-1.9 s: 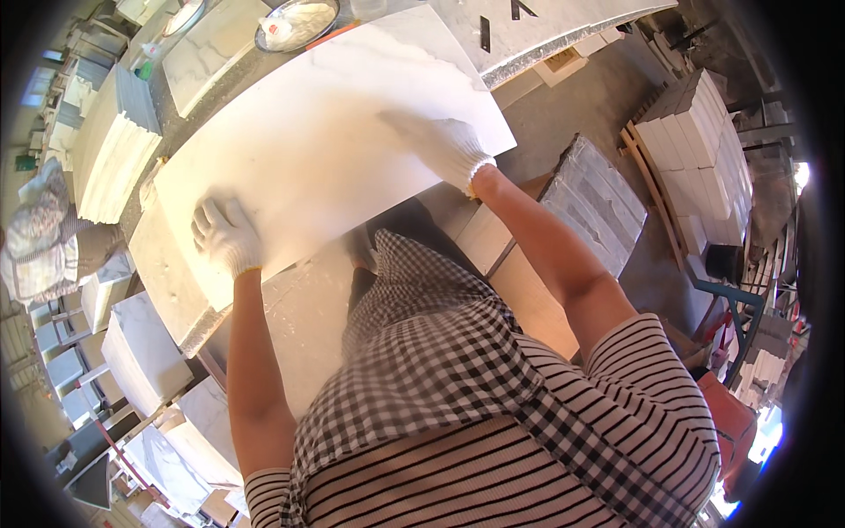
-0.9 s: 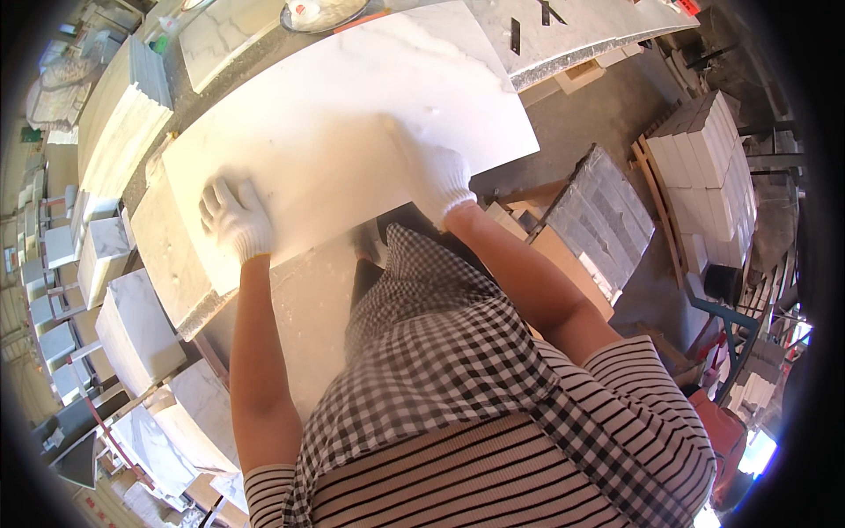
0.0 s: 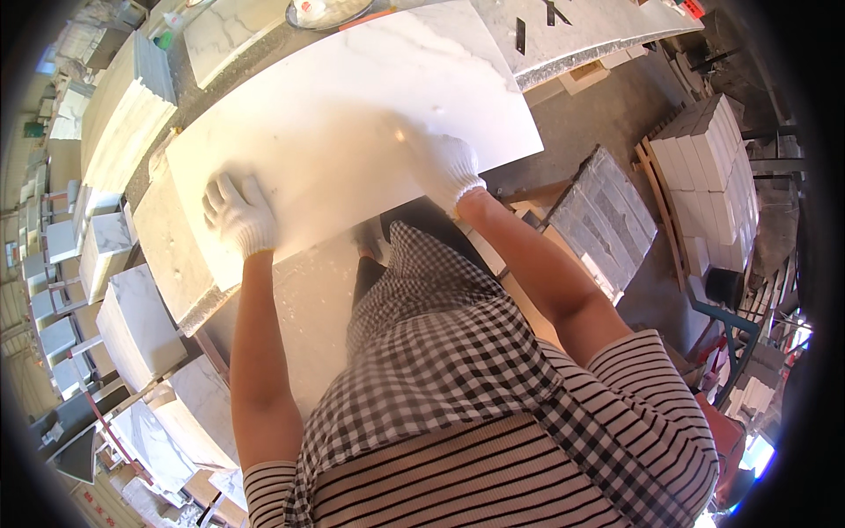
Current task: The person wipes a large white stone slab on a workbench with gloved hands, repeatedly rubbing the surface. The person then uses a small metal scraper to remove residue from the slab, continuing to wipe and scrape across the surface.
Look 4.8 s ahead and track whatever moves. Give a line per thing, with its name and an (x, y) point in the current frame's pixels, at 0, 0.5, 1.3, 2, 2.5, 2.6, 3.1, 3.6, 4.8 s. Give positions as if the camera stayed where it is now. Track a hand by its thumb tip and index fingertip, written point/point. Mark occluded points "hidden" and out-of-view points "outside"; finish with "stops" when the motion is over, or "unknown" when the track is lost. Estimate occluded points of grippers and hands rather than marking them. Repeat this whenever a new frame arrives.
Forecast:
small metal scraper: (395, 127) (386, 161) (440, 206) (479, 240) (494, 214) (490, 213) (432, 244) (373, 217) (399, 172)
left hand: (248, 177)/(223, 174) (248, 179)/(221, 173) (489, 169)/(478, 118) (486, 218)/(475, 226) (509, 242)/(510, 248) (502, 236)/(500, 249) (395, 217)/(397, 241) (315, 286)/(296, 288) (412, 196)/(410, 208)
right hand: (408, 146)/(397, 122) (393, 187)/(377, 149) (475, 272)/(493, 227) (477, 273)/(495, 229) (480, 251)/(508, 208) (482, 252)/(506, 209) (450, 287)/(454, 231) (404, 237)/(400, 234) (524, 60)/(523, 54)

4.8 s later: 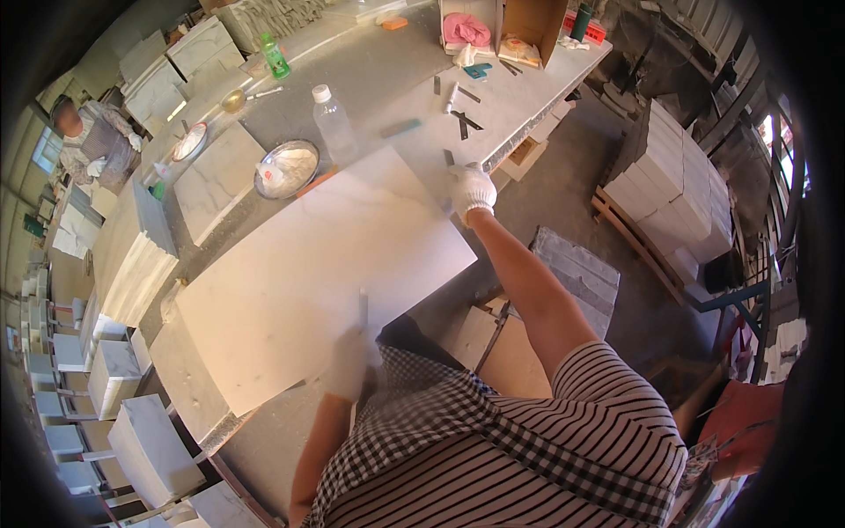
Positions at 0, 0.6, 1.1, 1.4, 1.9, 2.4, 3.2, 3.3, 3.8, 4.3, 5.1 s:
small metal scraper: (363, 309) (442, 202) (434, 204) (432, 202) (430, 205) (442, 204) (481, 223) (471, 235) (473, 240) (454, 237) (400, 246)
dark metal blade strip: (450, 161) (444, 187) (444, 198) (440, 195) (444, 195) (449, 204) (461, 223) (471, 220) (467, 226) (465, 207) (439, 157)
left hand: (376, 326)/(378, 335) (434, 204)/(434, 214) (425, 208)/(425, 214) (421, 211)/(423, 213) (416, 217)/(420, 222) (436, 212)/(435, 220) (470, 225)/(472, 240) (467, 234)/(470, 246) (464, 239)/(464, 262) (439, 239)/(443, 258) (412, 258)/(421, 268)
right hand: (451, 178)/(450, 172) (457, 204)/(454, 197) (451, 211)/(446, 206) (442, 208)/(442, 201) (448, 207)/(446, 201) (452, 208)/(450, 204) (485, 227)/(480, 241) (494, 226)/(486, 238) (486, 236)/(488, 251) (483, 214)/(480, 224) (441, 205)/(431, 210)

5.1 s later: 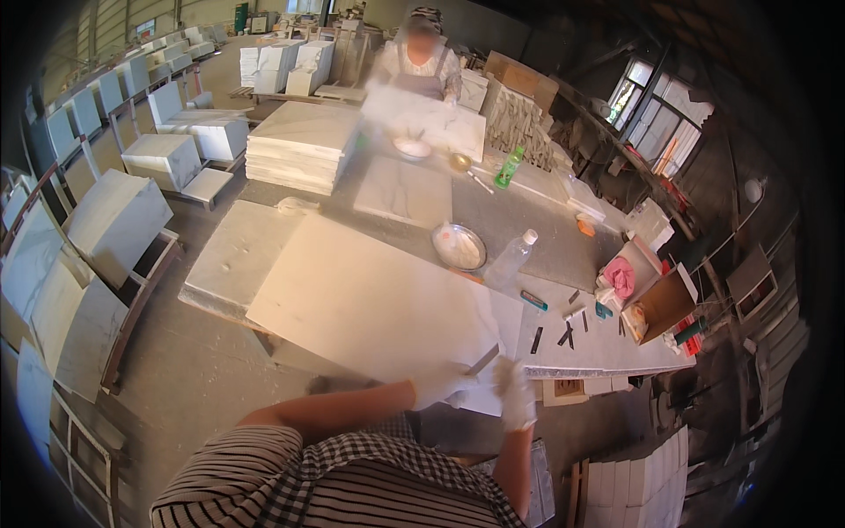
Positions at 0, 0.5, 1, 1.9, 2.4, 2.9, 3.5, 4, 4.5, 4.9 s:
small metal scraper: (483, 360) (482, 384) (462, 378) (473, 267) (463, 255) (465, 258) hidden hidden hidden hidden
left hand: (475, 374)/(471, 385) (471, 395)/(460, 408) (454, 395)/(448, 407) (278, 389)/(271, 396) (252, 366)/(251, 367) (267, 342)/(263, 334) (320, 350)/(316, 332) (333, 326)/(334, 308) (337, 320)/(339, 301) (354, 318)/(357, 301)
right hand: (514, 365)/(501, 363) (477, 383)/(469, 386) (482, 387)/(467, 390) (476, 275)/(475, 279) (471, 257)/(475, 256) (462, 376)/(475, 357) (442, 419)/(458, 404) (355, 387)/(375, 366) (364, 374)/(384, 352) (416, 361)/(447, 347)

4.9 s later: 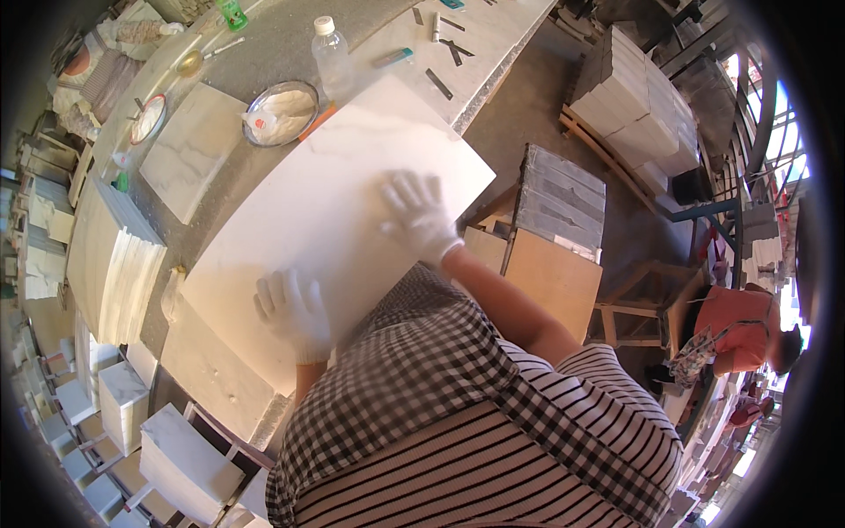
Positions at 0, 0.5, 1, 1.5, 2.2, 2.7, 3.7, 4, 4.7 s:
clear plastic bottle: (333, 61) (333, 61) (333, 61) (333, 61) (333, 61) (331, 58) (190, 169) (181, 364) (216, 401)
left hand: (312, 282)/(294, 273) (323, 265)/(303, 250) (345, 250)/(321, 226) (340, 252)/(313, 233) (343, 93)/(301, 60) (357, 50)/(298, 38) (208, 156)/(165, 161) (189, 347)/(159, 369) (234, 388)/(200, 414)
right hand: (383, 225)/(386, 184) (503, 162)/(522, 149) (451, 198)/(470, 165) (360, 247)/(352, 207) (370, 257)/(347, 231) (393, 116)/(398, 81) (407, 107)/(411, 75) (292, 175)/(278, 153) (176, 313)/(179, 311)

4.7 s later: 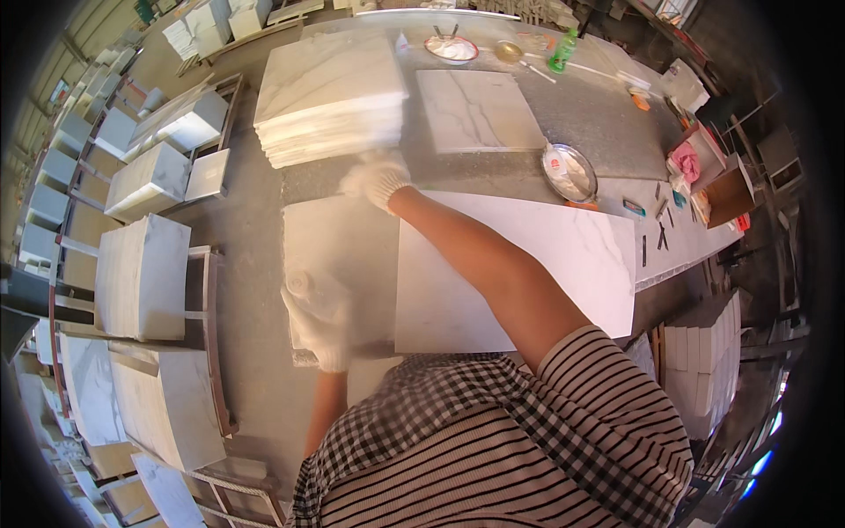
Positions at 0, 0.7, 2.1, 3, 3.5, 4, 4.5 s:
clear plastic bottle: (314, 290) (290, 282) (497, 243) (540, 295) (575, 322) (546, 295) (536, 287)
small white wiping cloth: (679, 183) (679, 183) (676, 172) (619, 341) (625, 341) (620, 312) (577, 281)
left hand: (340, 298)/(281, 283) (301, 275)/(289, 260) (525, 262)/(480, 233) (540, 312)/(538, 287) (586, 322)/(573, 325) (550, 295)/(547, 282) (539, 286)/(529, 293)
right hand: (342, 192)/(341, 193) (493, 195)/(490, 178) (671, 173)/(671, 174) (617, 341)/(619, 330) (606, 336)/(611, 326) (595, 301)/(603, 303) (564, 269)/(563, 262)

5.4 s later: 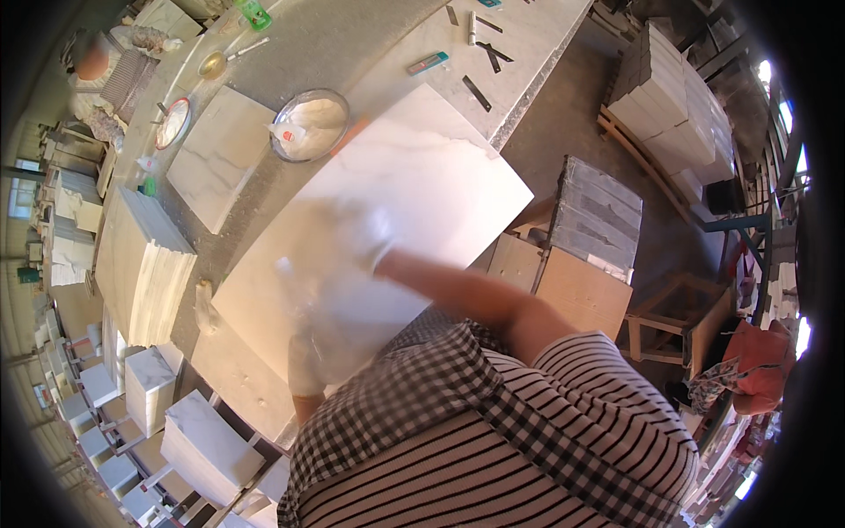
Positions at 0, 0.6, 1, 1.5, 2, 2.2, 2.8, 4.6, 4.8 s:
clear plastic bottle: (306, 317) (298, 327) (294, 330) (293, 342) (279, 353) (276, 357) (270, 393) (171, 335) (164, 319)
small white wiping cloth: (337, 222) (336, 298) (450, 185) (492, 197) (491, 150) (320, 276) (260, 282) (372, 295) (337, 357)
left hand: (303, 329)/(321, 316) (312, 346)/(306, 326) (312, 351)/(300, 330) (288, 361)/(300, 338) (265, 378)/(279, 346) (265, 380)/(278, 347) (267, 423)/(276, 380) (179, 333)/(160, 334) (169, 302)/(156, 306)
right hand: (350, 209)/(348, 194) (341, 288)/(338, 273) (435, 198)/(432, 175) (472, 200)/(481, 196) (469, 141)/(472, 141) (314, 267)/(302, 248) (271, 286)/(261, 278) (352, 313)/(333, 291) (358, 353)/(337, 352)

